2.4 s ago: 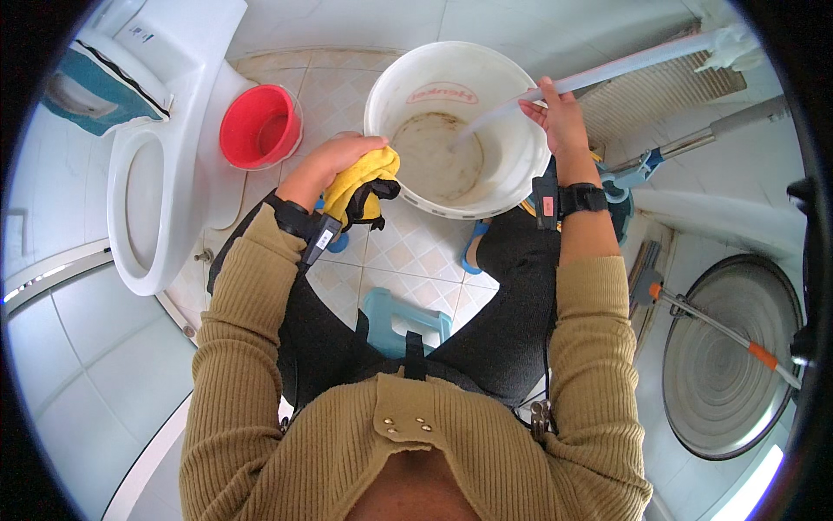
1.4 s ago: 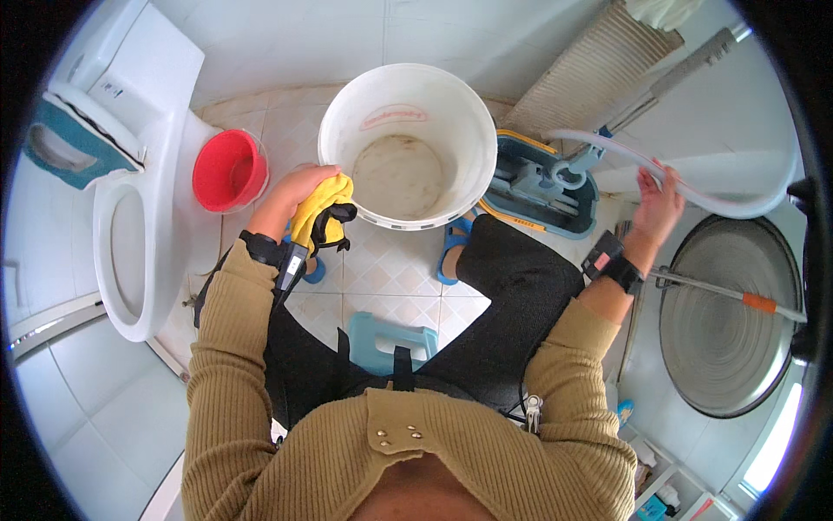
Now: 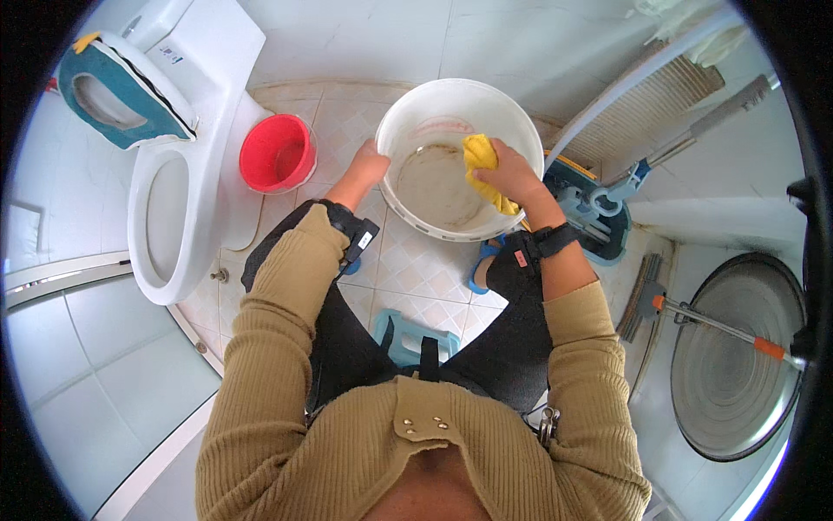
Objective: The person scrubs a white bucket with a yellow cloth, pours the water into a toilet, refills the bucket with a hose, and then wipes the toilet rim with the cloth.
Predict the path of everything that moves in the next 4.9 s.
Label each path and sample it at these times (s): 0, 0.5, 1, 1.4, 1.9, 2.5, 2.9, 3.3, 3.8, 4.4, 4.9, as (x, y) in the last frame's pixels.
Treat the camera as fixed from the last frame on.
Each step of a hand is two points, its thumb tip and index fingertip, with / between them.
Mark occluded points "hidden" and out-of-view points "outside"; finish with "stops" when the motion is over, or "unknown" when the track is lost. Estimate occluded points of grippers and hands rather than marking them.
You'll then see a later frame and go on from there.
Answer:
white plastic bucket: (456, 162) (420, 217) (436, 242) stops
yellow cloth with black trim: (484, 169) (441, 226) (447, 226) (414, 242) (419, 243) (402, 248) (424, 231) (400, 234) (433, 248) (401, 252) (410, 207)
left hand: (387, 162)/(385, 150) (355, 255)/(354, 227) (358, 209)/(354, 192) (353, 219)/(347, 198) (353, 208)/(349, 193) (352, 213)/(347, 195) (351, 209)/(347, 192) (352, 211)/(348, 197) (352, 210)/(348, 193) stops
right hand: (475, 173)/(486, 141) (433, 230)/(446, 201) (443, 218)/(454, 223) (388, 226)/(389, 223) (416, 244)/(421, 243) (385, 259)/(383, 254) (421, 232)/(423, 230) (384, 244)/(385, 240) (429, 246)/(433, 245) (387, 265)/(385, 261) (400, 211)/(406, 202)

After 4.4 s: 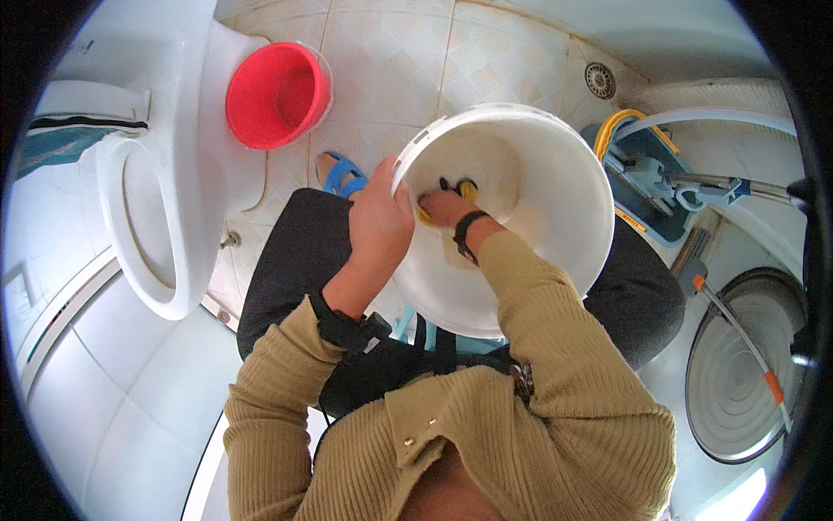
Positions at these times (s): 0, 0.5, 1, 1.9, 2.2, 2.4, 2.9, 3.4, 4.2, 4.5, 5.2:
yellow cloth with black trim: (446, 195) (458, 142) (437, 176) (430, 161) (446, 145) (454, 143) (454, 152) (443, 162) (484, 147) (456, 165) (497, 154)
right hand: (431, 212)/(427, 205) (446, 147)/(453, 136) (432, 183)/(431, 168) (426, 172)/(428, 158) (441, 158)/(449, 141) (446, 155)/(453, 145) (450, 157)/(452, 147) (443, 167)/(445, 150) (476, 151)/(486, 145) (430, 166)/(432, 163) (464, 157)/(464, 150)

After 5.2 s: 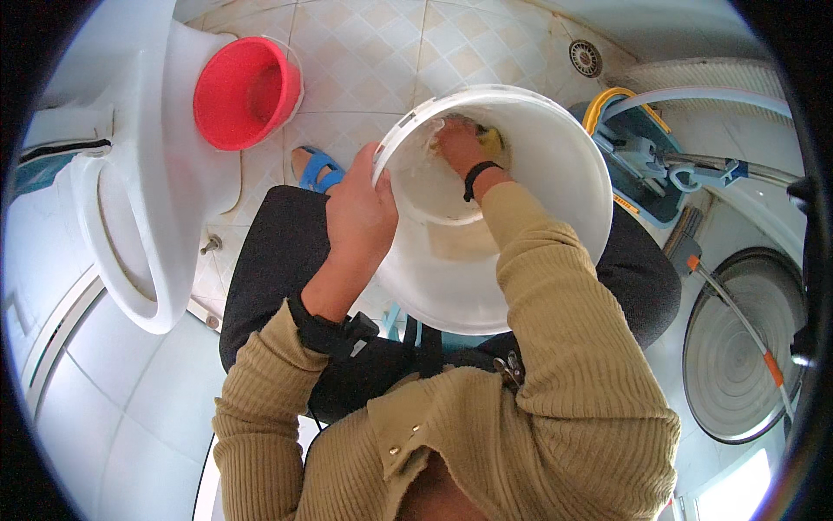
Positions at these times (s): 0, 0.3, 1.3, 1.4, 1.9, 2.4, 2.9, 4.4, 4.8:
white plastic bucket: (488, 203) (487, 205) (487, 208) (487, 207) (488, 207) (488, 210) (488, 206) (494, 219) (502, 219)
yellow cloth with black trim: (482, 137) (486, 153) (427, 135) (452, 128) (458, 204) (449, 133) (442, 214) (469, 209) (440, 247)
left hand: (387, 172)/(375, 143) (386, 176)/(376, 148) (388, 170)/(377, 142) (389, 170)/(377, 142) (389, 172)/(377, 146) (392, 166)/(385, 144) (393, 169)/(385, 143) (427, 167)/(417, 142) (422, 159)/(411, 135)
right hand: (447, 141)/(446, 134) (479, 164)/(485, 157) (429, 141)/(430, 129) (451, 140)/(452, 131) (453, 203)/(463, 198) (437, 144)/(435, 133) (437, 208)/(442, 202) (457, 213)/(461, 208) (466, 267)/(441, 258)

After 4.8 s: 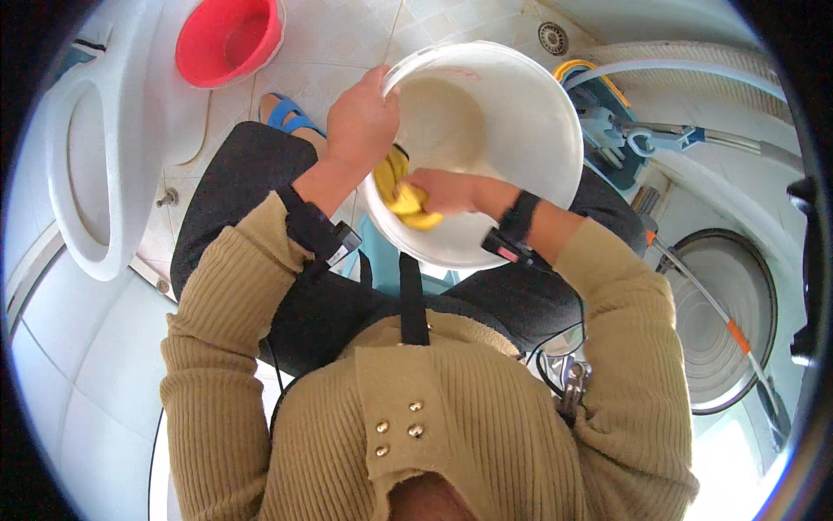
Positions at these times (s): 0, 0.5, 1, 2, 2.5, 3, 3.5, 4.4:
white plastic bucket: (469, 151) (469, 151) (482, 151) (472, 150) (480, 136) (467, 127) (422, 148) (436, 147)
yellow cloth with black trim: (402, 190) (387, 158) (452, 120) (526, 108) (393, 105) (409, 159) (457, 113) (361, 183)
left hand: (396, 90)/(388, 71) (397, 81)/(382, 71) (401, 83)/(392, 81) (396, 67)/(393, 61) (387, 73)/(386, 72) (363, 85)/(360, 85) (328, 210)/(330, 200) (314, 134)/(323, 107)
right hand: (427, 210)/(402, 202) (390, 155)/(376, 131) (440, 128)/(446, 122) (526, 111)/(531, 105) (393, 132)/(385, 101) (425, 168)/(407, 141) (466, 118)/(459, 87) (353, 176)/(351, 150)

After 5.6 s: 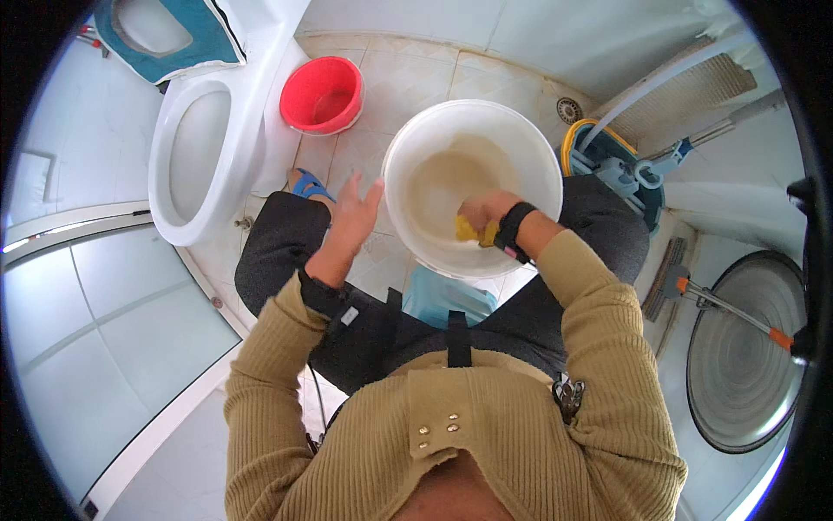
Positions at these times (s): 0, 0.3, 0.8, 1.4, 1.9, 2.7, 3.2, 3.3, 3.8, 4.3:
yellow cloth with black trim: (474, 229) (473, 174) (409, 186) (409, 229) (402, 189) (420, 204) (446, 158) (454, 158) (413, 194) (429, 187)
left hand: (375, 181)/(359, 173) (396, 153)/(395, 147) (388, 155)/(388, 148) (392, 149)/(394, 146) (393, 151)/(390, 146) (398, 159)/(393, 151) (397, 150)/(397, 143) (397, 151)/(397, 143) (397, 150)/(398, 142) (400, 144)/(402, 137)
right hand: (472, 224)/(468, 224) (472, 188)/(472, 186) (409, 186)/(407, 180) (404, 221)/(403, 223) (405, 207)/(404, 205) (413, 218)/(415, 216) (440, 170)/(442, 164) (438, 172)/(439, 166) (414, 195)/(413, 188) (435, 178)/(432, 171)

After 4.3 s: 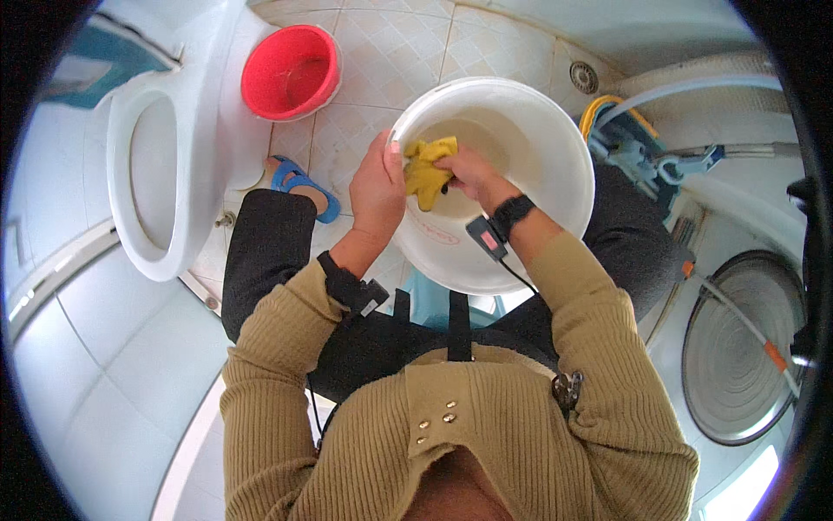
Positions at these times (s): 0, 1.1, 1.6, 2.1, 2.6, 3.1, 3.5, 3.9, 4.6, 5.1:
white plastic bucket: (488, 182) (491, 185) (491, 185) (491, 185) (491, 185) (491, 185) (491, 185) (491, 185) (491, 185) (511, 217)
yellow cloth with black trim: (428, 171) (470, 175) (458, 222) (448, 202) (466, 239) (474, 277) (452, 221) (476, 213) (506, 263) (465, 193)
left hand: (394, 145)/(395, 130) (466, 157)/(465, 142) (466, 225)/(458, 206) (450, 180)/(445, 173) (492, 221)/(482, 223) (494, 260)/(491, 260) (462, 185)/(448, 195) (492, 201)/(474, 184) (517, 269)/(512, 256) (447, 165)/(442, 161)
right hand: (434, 161)/(430, 151) (501, 149)/(476, 155) (454, 194)/(432, 199) (463, 179)/(458, 177) (465, 188)/(440, 198) (453, 237)/(436, 242) (476, 185)/(440, 199) (498, 180)/(474, 188) (485, 228)/(470, 240) (558, 192)/(569, 171)

